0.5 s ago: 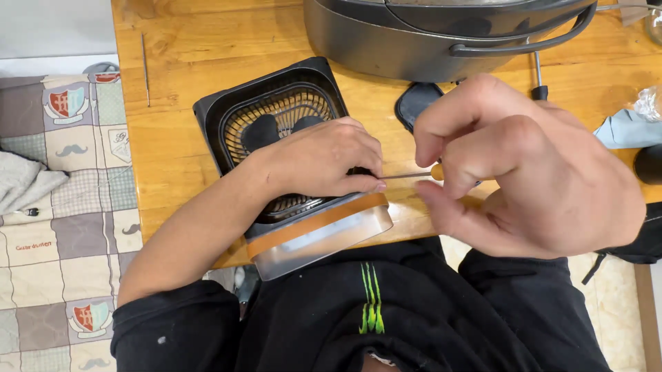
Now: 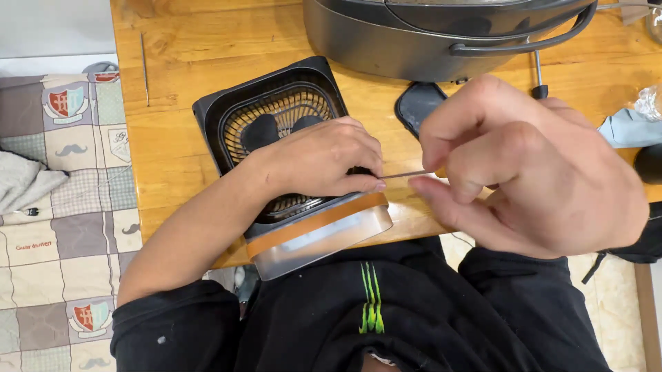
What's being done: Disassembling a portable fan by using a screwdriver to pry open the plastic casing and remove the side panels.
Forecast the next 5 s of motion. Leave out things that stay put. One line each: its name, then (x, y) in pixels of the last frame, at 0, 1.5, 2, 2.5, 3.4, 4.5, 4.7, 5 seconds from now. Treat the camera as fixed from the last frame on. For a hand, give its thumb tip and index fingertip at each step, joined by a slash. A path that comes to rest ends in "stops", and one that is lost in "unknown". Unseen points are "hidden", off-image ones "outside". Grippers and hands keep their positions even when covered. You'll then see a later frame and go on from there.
screwdriver with red and orange handle: (437, 173) (434, 168) (434, 169) (439, 166) (477, 166) (421, 175) stops
left hand: (384, 190)/(375, 183) (382, 207)/(383, 180) stops
right hand: (424, 173)/(471, 180) (439, 176)/(467, 194) (437, 162)/(460, 190) (441, 165)/(478, 198) (466, 177)/(552, 197) (445, 159)/(461, 204) (434, 171)/(452, 198) (449, 176)/(455, 204)

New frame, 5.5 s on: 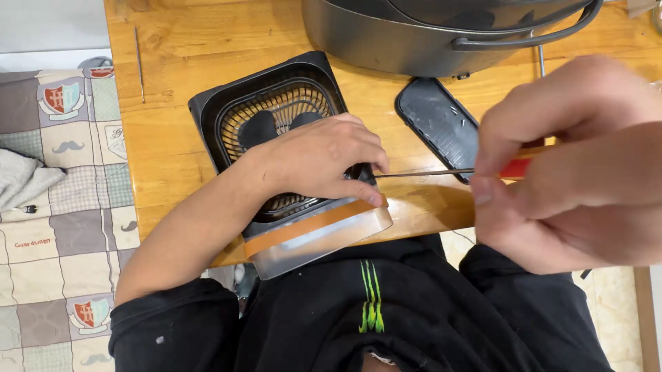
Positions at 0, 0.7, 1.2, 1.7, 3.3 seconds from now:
screwdriver with red and orange handle: (494, 169) (418, 175) (420, 178) (434, 180) (640, 113)
left hand: (380, 208)/(380, 177) (382, 208)/(381, 177) (382, 208)/(382, 177) (381, 208)/(382, 176) (227, 215)/(241, 207)
right hand: (474, 189)/(517, 216) (436, 162)/(456, 200) (433, 158)/(447, 201) (441, 169)/(460, 214) (639, 137)/(627, 158)

